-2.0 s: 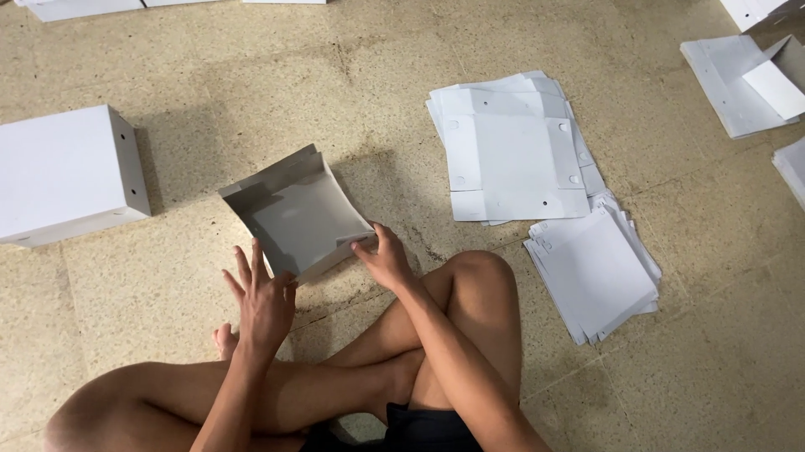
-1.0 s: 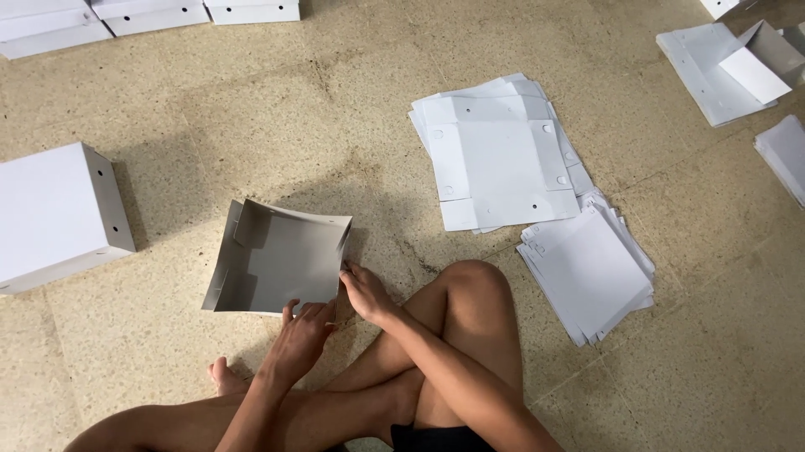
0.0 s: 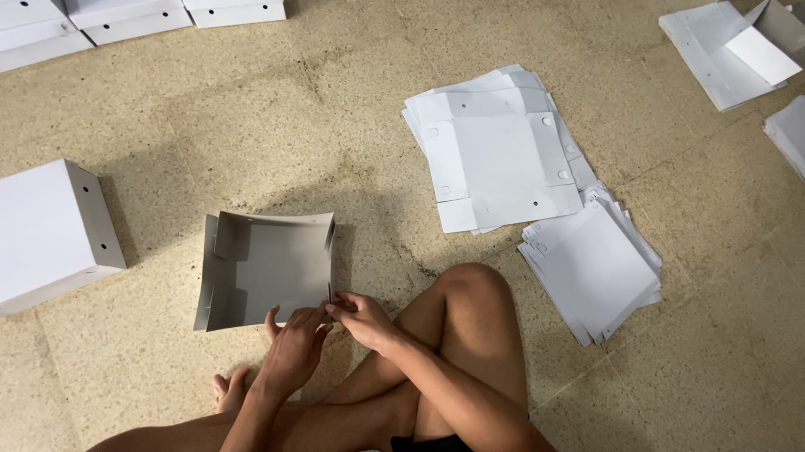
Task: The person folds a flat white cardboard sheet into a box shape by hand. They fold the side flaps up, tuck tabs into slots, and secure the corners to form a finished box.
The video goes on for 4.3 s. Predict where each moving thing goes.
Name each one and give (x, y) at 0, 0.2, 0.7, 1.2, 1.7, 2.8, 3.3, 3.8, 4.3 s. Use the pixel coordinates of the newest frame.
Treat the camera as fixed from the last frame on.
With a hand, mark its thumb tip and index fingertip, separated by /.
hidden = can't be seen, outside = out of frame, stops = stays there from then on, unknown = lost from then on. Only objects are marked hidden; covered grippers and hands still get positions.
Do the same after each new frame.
left hand: (324, 331)/(330, 305) (327, 329)/(326, 297) (324, 328)/(330, 310) (317, 325)/(325, 311) (312, 320)/(319, 308) (307, 323)/(310, 314) (311, 322)/(314, 313) (305, 326)/(311, 311) (306, 323)/(309, 303)
right hand: (324, 307)/(332, 292) (324, 305)/(325, 298) (326, 310)/(331, 326) (331, 309)/(335, 326) (325, 313)/(330, 329) (323, 321)/(323, 332) (320, 318)/(328, 336) (320, 324)/(311, 329) (315, 326)/(315, 323)

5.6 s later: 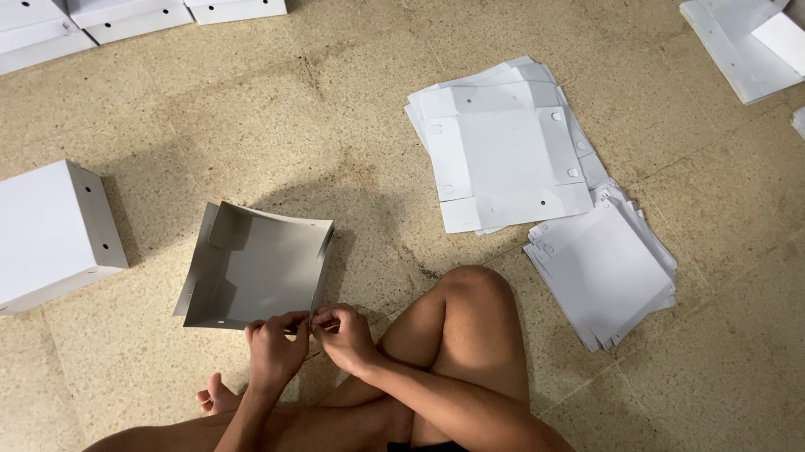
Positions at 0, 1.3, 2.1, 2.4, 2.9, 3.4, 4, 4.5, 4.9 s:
partly folded white cardboard box with grey interior: (257, 269) (274, 274) (276, 277) (273, 276) (264, 283) (263, 284) (256, 294) (253, 300) (251, 301)
left hand: (304, 322)/(309, 315) (324, 335)/(314, 344) (314, 344)/(311, 339) (315, 335)/(317, 304) (326, 330)/(331, 295) (317, 331)/(332, 297) (318, 328)/(331, 308) (314, 335)/(329, 310) (312, 331)/(325, 305)
right hand: (312, 326)/(311, 327) (351, 284)/(357, 262) (351, 281)/(349, 259) (351, 282)/(349, 263) (343, 289)/(339, 273) (343, 291)/(338, 273) (336, 300)/(330, 276) (340, 296)/(341, 250) (333, 287)/(328, 279)

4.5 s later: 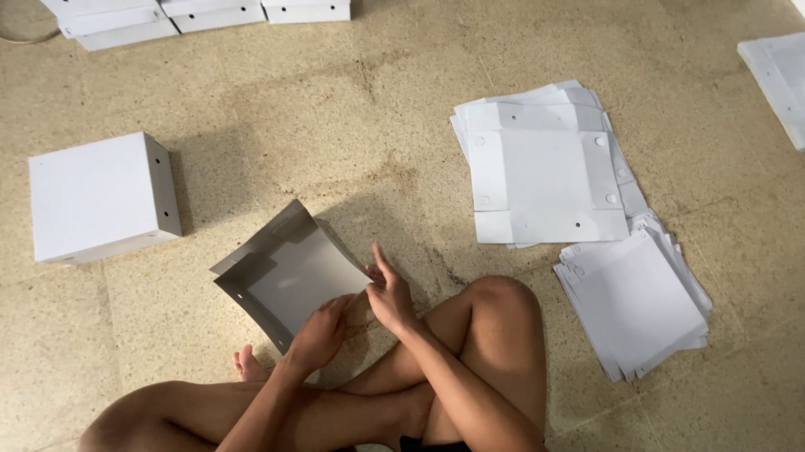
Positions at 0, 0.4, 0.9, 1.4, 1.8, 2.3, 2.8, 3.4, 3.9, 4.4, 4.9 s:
partly folded white cardboard box with grey interior: (292, 277) (290, 279) (287, 277) (282, 277) (275, 281) (275, 279) (272, 281) (271, 283) (269, 290) stops
left hand: (342, 319)/(358, 298) (342, 315)/(356, 292) (341, 316)/(354, 282) (344, 301)/(353, 278) (342, 297)/(351, 276) (341, 298)/(353, 278) (340, 298)/(350, 277) (339, 297)/(350, 280) (336, 288)/(346, 286) (340, 292)/(347, 288) (342, 292)/(348, 288)
right hand: (372, 286)/(378, 242) (366, 277)/(362, 268) (351, 283)/(374, 275) (353, 283)/(369, 269) (350, 281)/(358, 269) (349, 283)/(350, 291) (359, 288)/(354, 296) (357, 288)/(351, 295) (352, 295)/(349, 304) (352, 294)/(351, 309) (352, 295)/(354, 314)

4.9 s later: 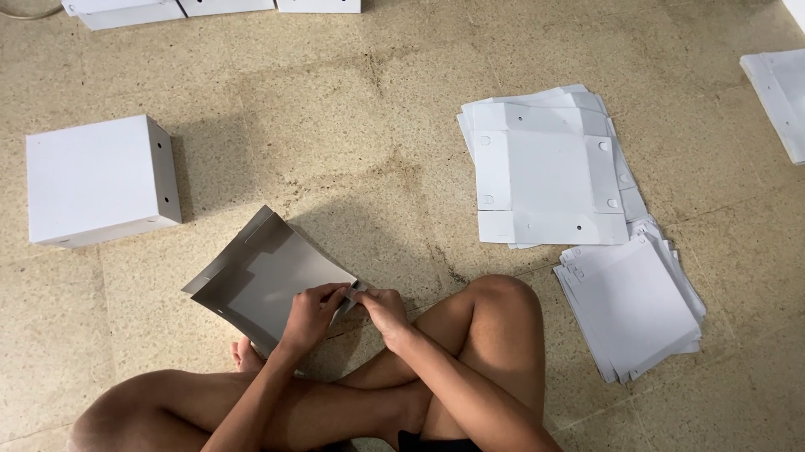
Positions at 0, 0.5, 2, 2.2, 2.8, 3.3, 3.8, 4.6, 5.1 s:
right hand: (352, 289)/(353, 309) (351, 285)/(353, 309) (355, 293)/(351, 304) (354, 292)/(349, 300) (363, 283)/(366, 302) (360, 282)/(359, 297) (355, 289)/(355, 285) (350, 288)/(341, 273) (360, 295)/(360, 291)

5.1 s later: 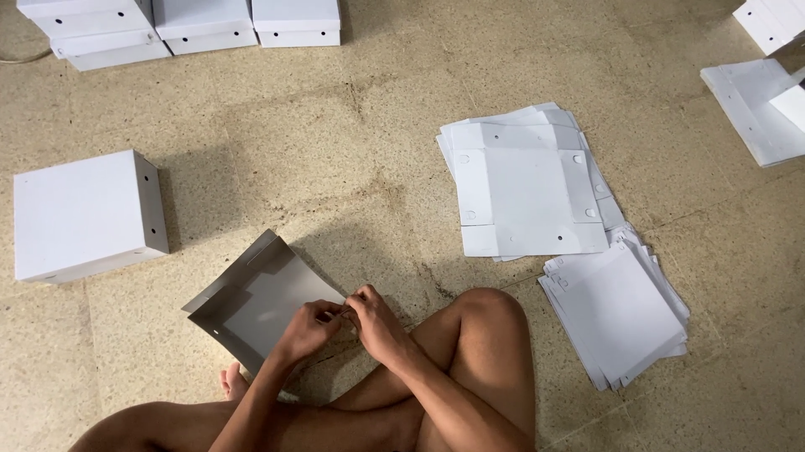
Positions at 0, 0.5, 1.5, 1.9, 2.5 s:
partly folded white cardboard box with grey interior: (267, 304) (287, 281) (306, 264) stops
left hand: (344, 315)/(348, 314) (319, 343)/(324, 305) (254, 337)/(282, 327) (268, 332)/(289, 332) (291, 330)/(258, 292)
right hand: (351, 314)/(350, 310) (357, 316)/(364, 322) (370, 313)/(368, 321) (368, 311)/(369, 319) (346, 312)/(367, 276)

